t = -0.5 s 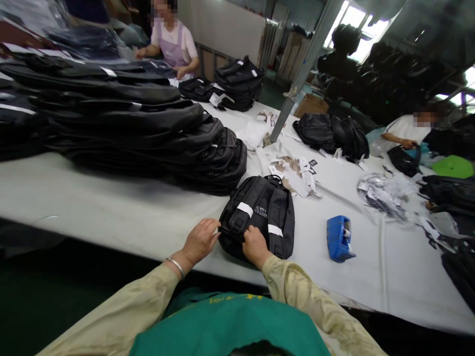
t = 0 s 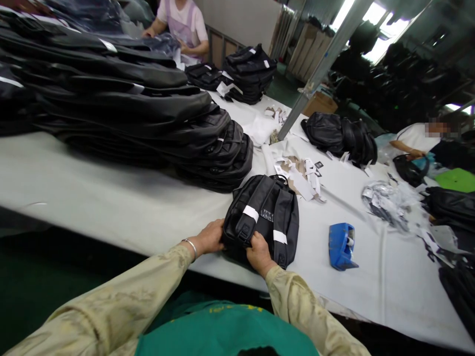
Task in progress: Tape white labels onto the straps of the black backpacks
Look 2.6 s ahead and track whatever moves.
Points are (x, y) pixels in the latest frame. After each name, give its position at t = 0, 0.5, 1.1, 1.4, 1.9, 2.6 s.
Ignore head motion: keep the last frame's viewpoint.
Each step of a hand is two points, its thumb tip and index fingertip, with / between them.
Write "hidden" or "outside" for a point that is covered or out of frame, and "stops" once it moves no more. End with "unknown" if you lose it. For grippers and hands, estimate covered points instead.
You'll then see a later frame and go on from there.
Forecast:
left hand: (224, 245)/(229, 234) (223, 242)/(227, 241) (216, 238)/(216, 242) (214, 237)/(214, 242) (218, 221)/(229, 230) unknown
right hand: (251, 246)/(245, 240) (247, 248)/(245, 243) (244, 245)/(241, 236) (242, 246)/(239, 237) (245, 246)/(241, 239) (238, 247)/(235, 241)

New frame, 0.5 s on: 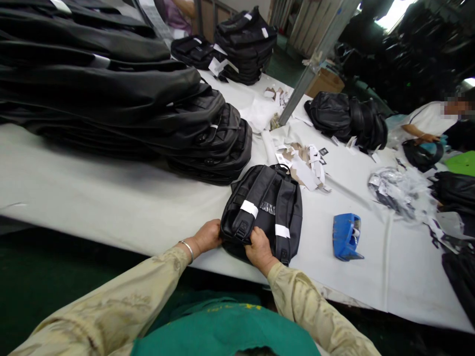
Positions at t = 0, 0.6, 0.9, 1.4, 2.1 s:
left hand: (223, 237)/(227, 235) (215, 233)/(215, 237) (214, 232)/(213, 237) (217, 216)/(229, 225) unknown
right hand: (249, 242)/(246, 237) (245, 239)/(242, 230) (243, 241)/(239, 231) (246, 241)/(241, 233) (238, 242)/(235, 235)

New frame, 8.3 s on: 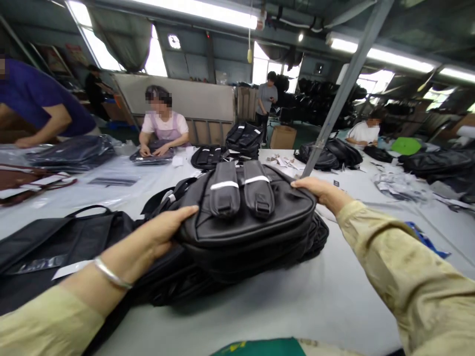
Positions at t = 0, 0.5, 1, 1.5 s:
black backpack with white strap labels: (245, 210) (258, 216) (209, 201) (184, 238)
left hand: (199, 210)/(203, 213) (205, 220)/(206, 223) (127, 227)/(143, 222) (122, 272)/(140, 268)
right hand: (289, 184)/(290, 188) (285, 205)/(283, 210) unknown

